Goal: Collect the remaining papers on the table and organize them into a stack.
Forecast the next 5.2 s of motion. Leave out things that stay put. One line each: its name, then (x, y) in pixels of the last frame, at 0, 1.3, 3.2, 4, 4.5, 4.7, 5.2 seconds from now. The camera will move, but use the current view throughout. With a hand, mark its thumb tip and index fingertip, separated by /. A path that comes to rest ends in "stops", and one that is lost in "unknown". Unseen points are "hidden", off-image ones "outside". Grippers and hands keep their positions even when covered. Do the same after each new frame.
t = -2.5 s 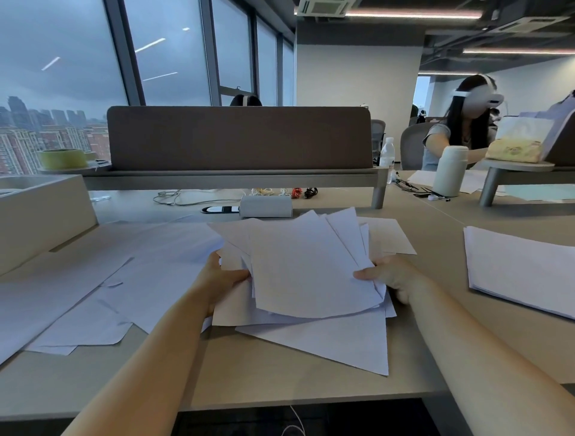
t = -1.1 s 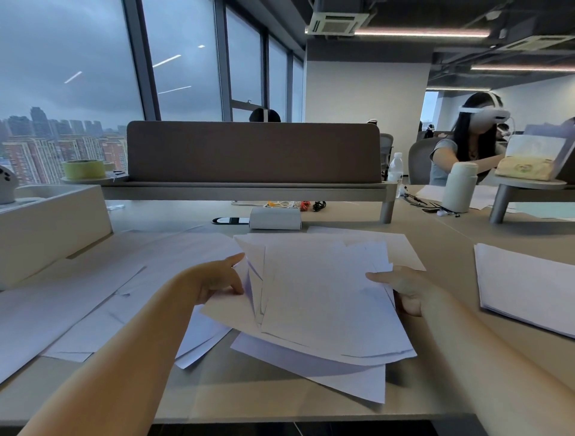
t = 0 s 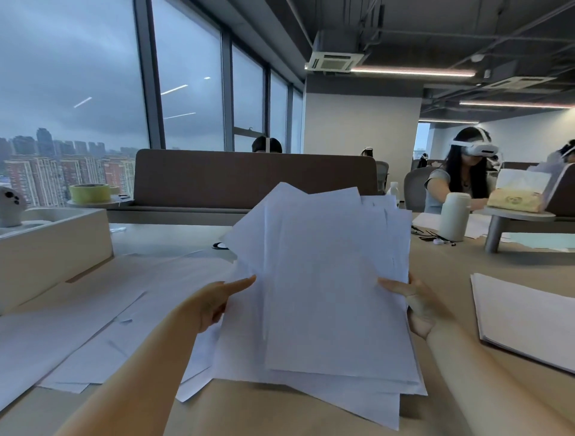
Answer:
stack of white paper sheets: (328, 288) (322, 318) (316, 328) (318, 335) stops
left hand: (260, 278)/(251, 293) (273, 299)/(260, 296) (243, 298)/(241, 296) (260, 284)/(244, 286) (273, 286)/(255, 290) (276, 283)/(256, 289) (277, 311)/(272, 313)
right hand: (376, 282)/(372, 267) (353, 307)/(354, 311) (359, 312)/(360, 309) (353, 306)/(376, 295) (335, 303)/(359, 286) (331, 297)/(353, 282) (334, 293)/(345, 283)

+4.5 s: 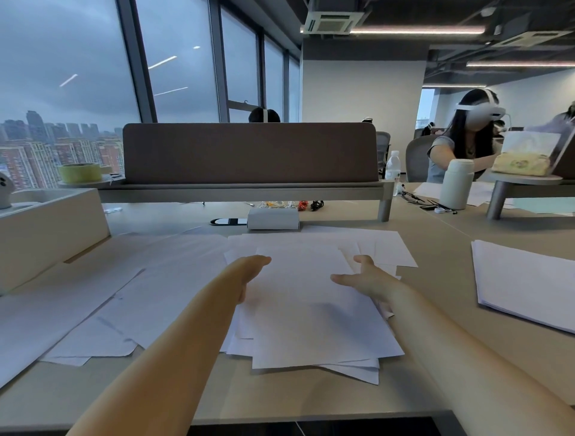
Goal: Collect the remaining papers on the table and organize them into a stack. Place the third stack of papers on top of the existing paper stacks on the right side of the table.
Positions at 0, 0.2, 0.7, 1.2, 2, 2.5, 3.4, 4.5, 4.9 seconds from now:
stack of white paper sheets: (310, 304) (315, 303) (314, 304) (296, 203) (301, 209) (306, 202) (318, 216) (566, 287) (558, 287)
left hand: (269, 258)/(252, 264) (272, 256)/(254, 262) (275, 282)/(269, 285) (267, 207)/(263, 197) (238, 157)/(240, 165) (251, 192)/(253, 194) (264, 273)/(265, 277) (490, 293)/(487, 289) (481, 290)/(480, 288)
right hand: (333, 273)/(357, 256) (328, 267)/(351, 252) (331, 263)/(342, 254) (341, 211)/(341, 202) (348, 179)/(351, 173) (352, 208)/(346, 199) (364, 284)/(359, 279) outside outside

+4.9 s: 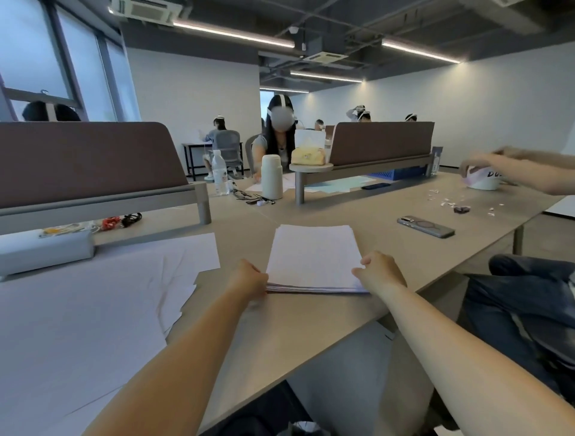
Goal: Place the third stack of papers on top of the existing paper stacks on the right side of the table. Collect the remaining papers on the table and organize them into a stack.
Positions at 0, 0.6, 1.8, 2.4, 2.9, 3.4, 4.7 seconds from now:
stack of white paper sheets: (314, 257) (236, 269) stops
stack of white paper sheets: (90, 328) (90, 328) outside outside outside outside outside
left hand: (264, 277)/(260, 276) (87, 312)/(75, 319) outside outside outside outside outside
right hand: (355, 268)/(362, 262) (201, 298)/(208, 298) (61, 320)/(102, 308) (85, 288)/(74, 289) (93, 280)/(96, 297) (77, 283)/(95, 288) (41, 330)/(54, 323)

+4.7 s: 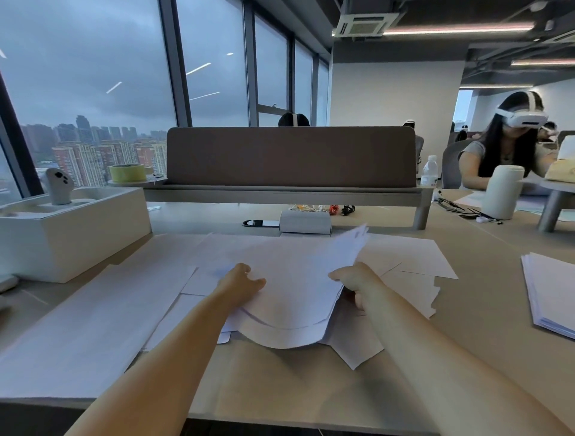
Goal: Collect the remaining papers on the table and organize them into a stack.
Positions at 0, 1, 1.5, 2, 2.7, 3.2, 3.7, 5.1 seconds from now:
stack of white paper sheets: (292, 288) (333, 288) (334, 288) (316, 290) (309, 290) (306, 290) (314, 290) (321, 291)
left hand: (264, 279)/(246, 270) (240, 255)/(243, 254) (248, 280)/(254, 269) (271, 255)/(246, 264) (278, 259)/(265, 268) (283, 264)/(262, 268) (279, 267)/(268, 274) (284, 256)/(268, 264)
right hand: (330, 279)/(331, 276) (379, 282)/(386, 285) (377, 279)/(383, 285) (352, 262)/(369, 270) (350, 272)/(353, 276) (348, 263)/(347, 269) (359, 283)/(358, 280) (350, 274)/(351, 271)

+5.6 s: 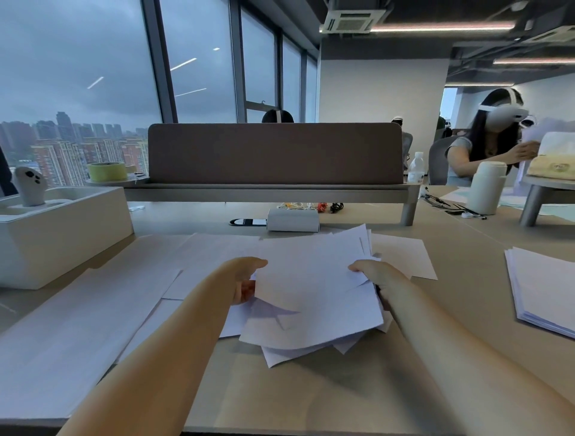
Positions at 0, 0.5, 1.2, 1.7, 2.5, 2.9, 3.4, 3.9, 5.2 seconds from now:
stack of white paper sheets: (313, 289) (317, 282) (315, 301) (316, 253) (314, 308) (315, 263) (319, 226) (318, 212) (324, 219)
left hand: (268, 264)/(257, 277) (274, 270)/(277, 270) (276, 285)/(277, 273) (278, 251)/(272, 244) (264, 288)/(258, 281) (271, 257)/(264, 266) (276, 222)/(269, 202) (283, 198)/(265, 186) (270, 214)/(270, 212)
right hand: (347, 269)/(350, 274) (345, 275)/(344, 257) (349, 291)/(348, 279) (356, 258)/(354, 244) (347, 288)/(348, 282) (358, 257)/(357, 242) (360, 217)/(364, 194) (354, 197)/(363, 177) (360, 220)/(366, 216)

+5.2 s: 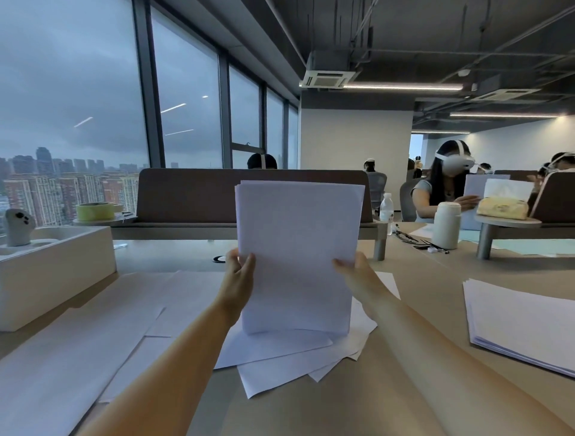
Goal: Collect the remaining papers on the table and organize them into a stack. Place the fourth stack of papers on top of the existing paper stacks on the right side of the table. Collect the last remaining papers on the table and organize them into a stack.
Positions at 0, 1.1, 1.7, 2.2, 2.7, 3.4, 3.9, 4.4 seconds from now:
stack of white paper sheets: (298, 256) (416, 271) (558, 307) (539, 326) (510, 320) stops
loose white paper sheets: (108, 337) (108, 337) (108, 337) (108, 337) (108, 337) (197, 319) (200, 324) (209, 324)
left hand: (251, 253)/(251, 250) (358, 280)/(360, 291) (477, 312)/(480, 316) (464, 311)/(447, 304) (335, 298)/(321, 292) (232, 313)/(205, 303) (233, 320)/(203, 316) (220, 327)/(189, 314)
right hand: (330, 257)/(336, 252) (479, 307)/(470, 310) outside outside (429, 318)/(429, 322) (303, 310)/(328, 302) (296, 301)/(320, 303) (312, 322)/(318, 320)

